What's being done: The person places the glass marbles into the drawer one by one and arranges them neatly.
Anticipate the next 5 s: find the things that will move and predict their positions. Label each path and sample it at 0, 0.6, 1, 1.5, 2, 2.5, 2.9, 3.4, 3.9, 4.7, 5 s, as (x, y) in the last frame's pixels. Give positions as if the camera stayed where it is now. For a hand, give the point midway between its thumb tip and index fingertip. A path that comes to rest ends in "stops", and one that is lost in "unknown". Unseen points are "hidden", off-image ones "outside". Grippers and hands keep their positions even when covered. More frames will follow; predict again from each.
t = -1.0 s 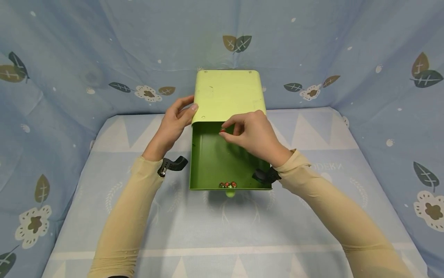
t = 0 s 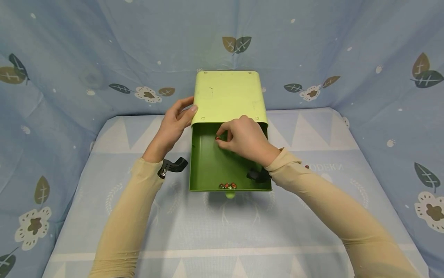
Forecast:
red glass marble: (219, 138) (219, 140) (218, 140) (218, 140) (217, 184) stops
right hand: (215, 140) (216, 142) (216, 142) (215, 141) (214, 140) (217, 141) (222, 140) (230, 143) (240, 144) (279, 138) (287, 141)

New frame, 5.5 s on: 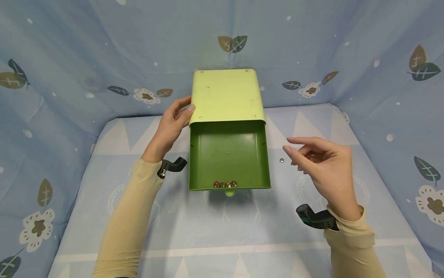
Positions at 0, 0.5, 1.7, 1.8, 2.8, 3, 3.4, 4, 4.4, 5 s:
clear glass marble: (282, 161) (282, 161) (282, 161) (282, 161) (280, 159) (280, 160) (281, 160) (280, 159) (280, 158) (280, 149)
right hand: (287, 145) (285, 145) (282, 155) (282, 156) (281, 159) (281, 159) (281, 160) (281, 161) (280, 160) (280, 152)

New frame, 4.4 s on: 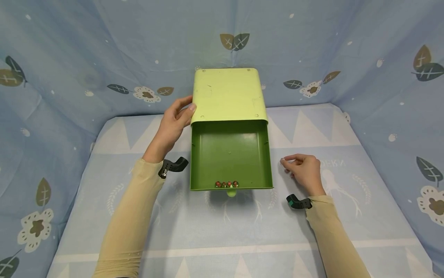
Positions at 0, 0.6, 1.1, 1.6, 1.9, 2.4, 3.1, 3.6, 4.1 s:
clear glass marble: (282, 159) (283, 151) (285, 148) (284, 148) (283, 148) (275, 145) (257, 140) (246, 134) (238, 129)
right hand: (281, 161) (282, 153) (284, 149) (283, 150) (282, 150) (274, 148) (256, 143) (245, 137) (236, 132)

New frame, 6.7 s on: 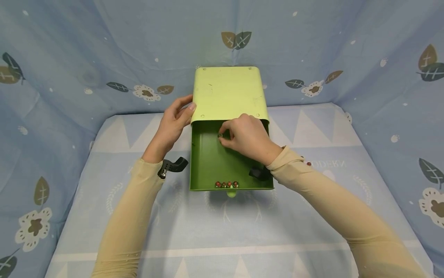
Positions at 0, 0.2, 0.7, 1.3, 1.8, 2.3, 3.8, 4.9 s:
clear glass marble: (221, 137) (220, 137) (220, 137) (227, 185) stops
right hand: (219, 137) (219, 137) (219, 137) (218, 137) (218, 135) (227, 137) (268, 145) (306, 156)

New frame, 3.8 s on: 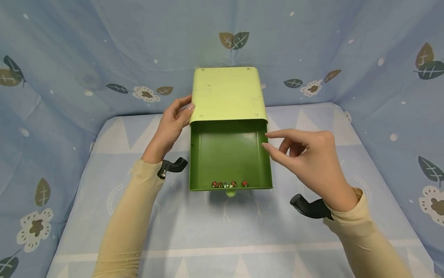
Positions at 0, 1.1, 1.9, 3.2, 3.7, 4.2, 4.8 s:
right hand: (266, 144) (304, 155) (312, 161) (311, 163) stops

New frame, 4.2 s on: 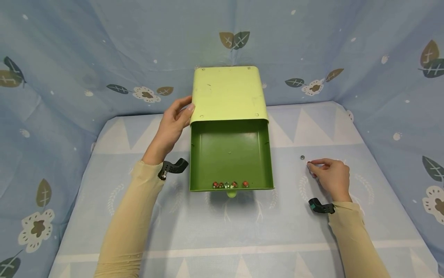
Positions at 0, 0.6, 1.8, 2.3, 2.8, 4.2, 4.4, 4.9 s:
red glass marble: (309, 163) (309, 163) (310, 160) (311, 163) (317, 168) (279, 168) (273, 167) (262, 160)
right hand: (309, 164) (310, 164) (309, 162) (309, 164) (312, 167) (275, 168) (269, 167) (260, 160)

